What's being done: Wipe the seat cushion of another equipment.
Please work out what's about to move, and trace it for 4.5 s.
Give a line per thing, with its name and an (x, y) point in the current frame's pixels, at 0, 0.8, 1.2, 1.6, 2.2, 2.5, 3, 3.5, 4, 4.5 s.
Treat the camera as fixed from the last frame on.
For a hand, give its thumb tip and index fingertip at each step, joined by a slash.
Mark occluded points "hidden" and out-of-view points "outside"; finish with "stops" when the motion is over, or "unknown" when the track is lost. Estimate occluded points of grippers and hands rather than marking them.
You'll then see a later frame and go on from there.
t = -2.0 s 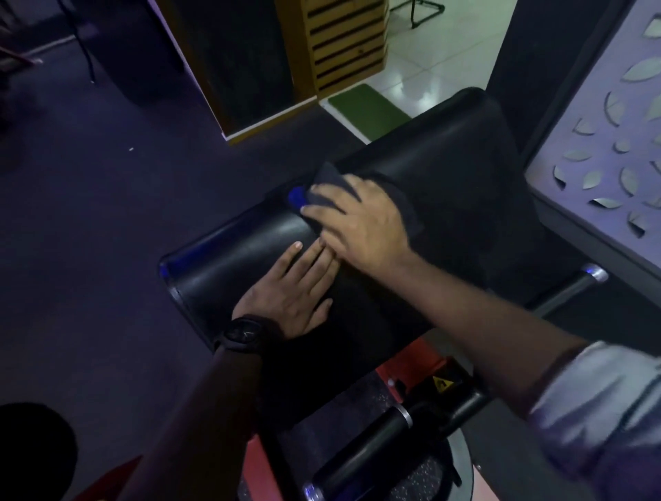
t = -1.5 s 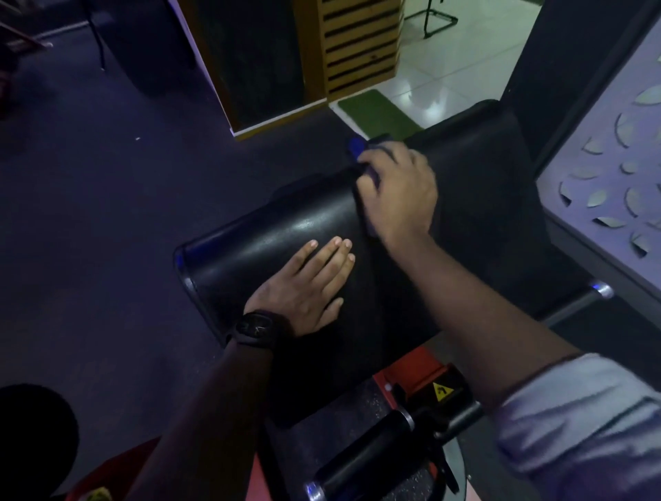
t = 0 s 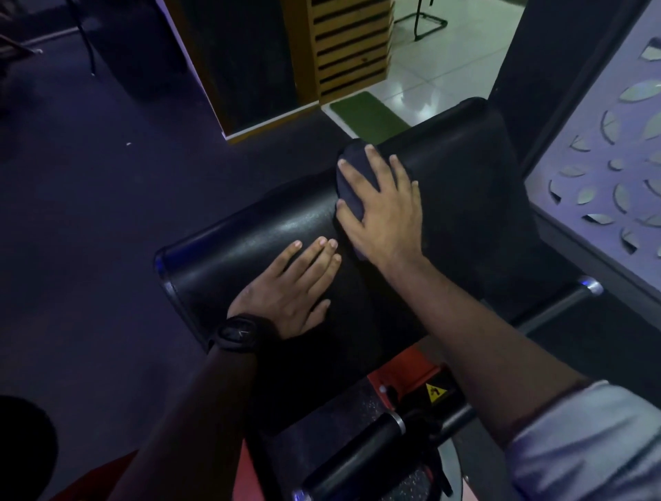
dark blue-grey cleaning cloth: (362, 184) (371, 182) (378, 182) (376, 190) (423, 236) (438, 232) (389, 216) (401, 174) (416, 172) (407, 181)
left hand: (325, 293)/(328, 246) (324, 292)/(327, 248) (324, 293)/(328, 246) (324, 292)/(328, 246) (322, 293)/(325, 248) (343, 268)/(343, 225) (348, 272)/(345, 220) stops
right hand: (342, 204)/(348, 165) (341, 224)/(336, 184) (355, 222)/(350, 182) (367, 227)/(361, 186) (376, 261)/(396, 219) (403, 254)/(429, 216) (367, 244)/(369, 205) (397, 199)/(393, 160) (384, 204)/(385, 166) (408, 214)/(392, 180)

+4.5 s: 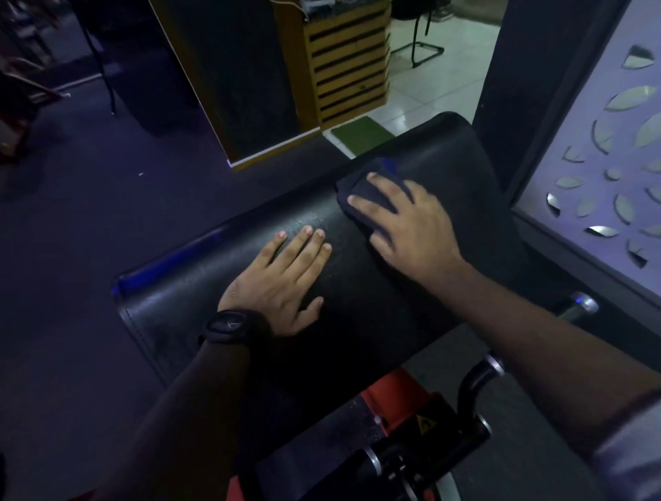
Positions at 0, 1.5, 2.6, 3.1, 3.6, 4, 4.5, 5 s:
dark blue-grey cleaning cloth: (374, 196) (474, 273) (415, 223) (386, 208) (385, 173) (413, 167) (450, 127) (398, 178)
left hand: (316, 292)/(315, 240) (317, 294)/(316, 239) (317, 293)/(316, 239) (317, 293)/(316, 240) (344, 273)/(340, 221) (345, 275)/(344, 223) stops
right hand: (377, 230)/(359, 196) (442, 286)/(462, 256) (393, 246)/(398, 207) (393, 227)/(387, 188) (376, 206)/(369, 169) (402, 201)/(392, 163) (443, 148)/(444, 116) (388, 211)/(378, 181)

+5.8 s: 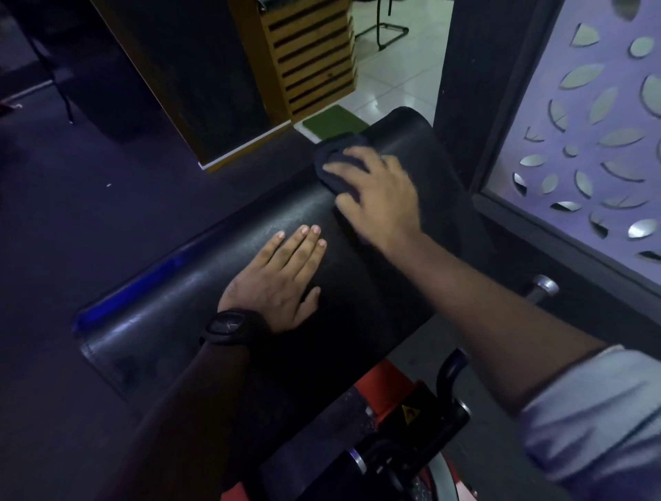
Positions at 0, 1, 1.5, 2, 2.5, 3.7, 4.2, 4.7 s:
dark blue-grey cleaning cloth: (348, 169) (395, 223) (395, 246) (413, 264) (426, 273) (474, 217) (469, 201) (432, 153)
left hand: (313, 284)/(310, 236) (315, 285)/(316, 236) (334, 296)/(322, 240) (343, 299)/(336, 243) (345, 300)/(341, 246) stops
right hand: (343, 197)/(331, 170) (383, 239)/(388, 203) (365, 285)/(365, 246) (399, 282)/(407, 244) (403, 300)/(407, 263) (443, 229)/(457, 198) (444, 203)/(472, 178) (416, 169)/(429, 134)

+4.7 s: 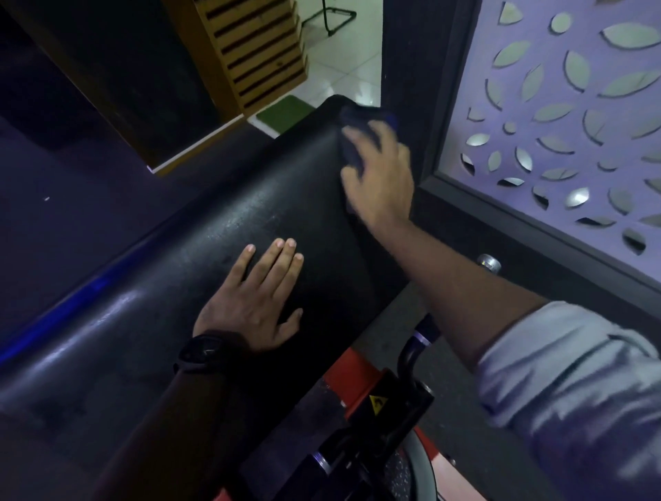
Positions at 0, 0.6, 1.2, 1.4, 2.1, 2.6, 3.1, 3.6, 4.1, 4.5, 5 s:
dark blue-grey cleaning cloth: (367, 143) (311, 164) (283, 186) (302, 176) (339, 139) (409, 176) (404, 211) (402, 249) (399, 270) (356, 290) (312, 306)
left hand: (294, 305)/(285, 251) (293, 301)/(286, 250) (293, 300)/(286, 250) (293, 300)/(285, 254) (293, 301)/(286, 250) (293, 302)/(285, 250) (294, 301)/(286, 250) (294, 301)/(286, 250) (291, 300)/(285, 250) (288, 298)/(286, 251) (275, 299)/(281, 258)
right hand: (352, 160)/(361, 123) (327, 197)/(317, 159) (306, 212)/(287, 182) (298, 231)/(277, 191) (331, 184)/(322, 142) (374, 198)/(384, 162) (391, 229)/(402, 191) (376, 262)/(390, 228) (373, 280)/(395, 249) (320, 316)/(337, 275) (294, 334)/(302, 289)

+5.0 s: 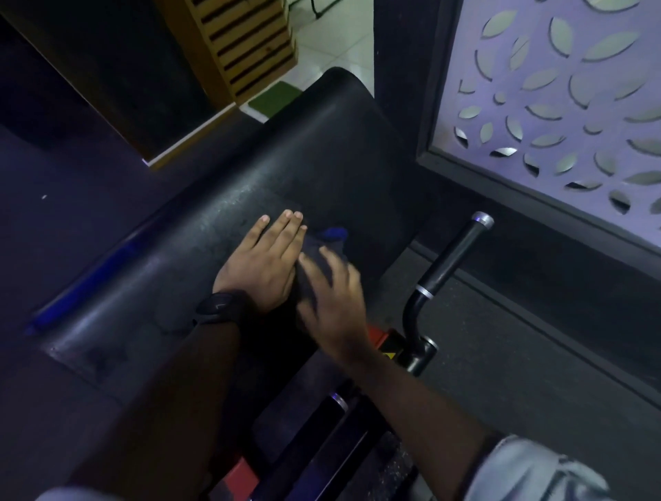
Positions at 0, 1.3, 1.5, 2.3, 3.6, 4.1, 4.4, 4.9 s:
dark blue-grey cleaning cloth: (322, 263) (91, 261) (88, 269) (87, 266) (155, 215) (185, 198) (204, 176) (196, 176)
left hand: (289, 258)/(292, 221) (106, 338)/(46, 333) (112, 339)/(53, 330) (119, 338)/(57, 329) (148, 284)/(103, 263) (171, 279)/(114, 261) (172, 279)/(118, 260) (173, 278)/(121, 256)
right hand: (308, 289)/(312, 248) (63, 288)/(55, 271) (63, 299)/(54, 281) (63, 281)/(52, 266) (162, 222)/(145, 201) (147, 224)/(147, 202) (169, 202)/(162, 181) (203, 194)/(183, 166)

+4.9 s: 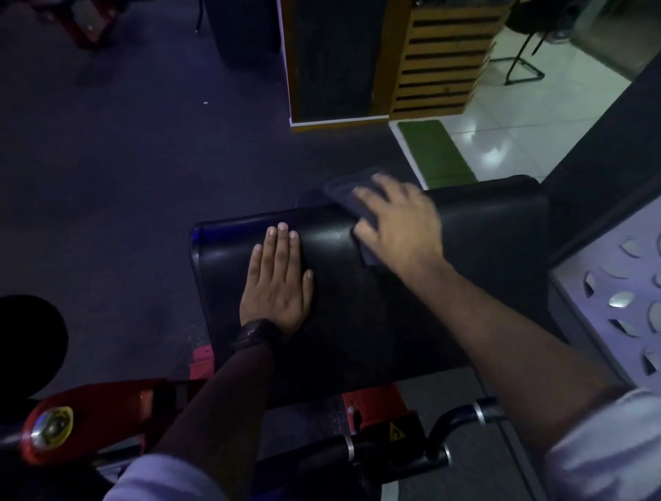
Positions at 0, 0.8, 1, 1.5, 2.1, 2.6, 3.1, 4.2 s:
dark blue-grey cleaning cloth: (370, 204) (398, 196) (434, 187) (431, 188) (464, 182) (498, 176) (429, 191) (343, 286)
left hand: (302, 266)/(282, 228) (355, 247)/(340, 209) (356, 250)/(342, 209) (362, 254)/(351, 211) (362, 255)/(352, 211) (361, 255)/(352, 212) (361, 253)/(351, 210) (289, 317)/(295, 263)
right hand: (366, 220)/(365, 189) (381, 215)/(377, 195) (425, 186)/(428, 168) (430, 195)/(423, 176) (459, 192)/(454, 173) (494, 164)/(503, 159) (407, 192)/(407, 187) (327, 314)/(338, 276)

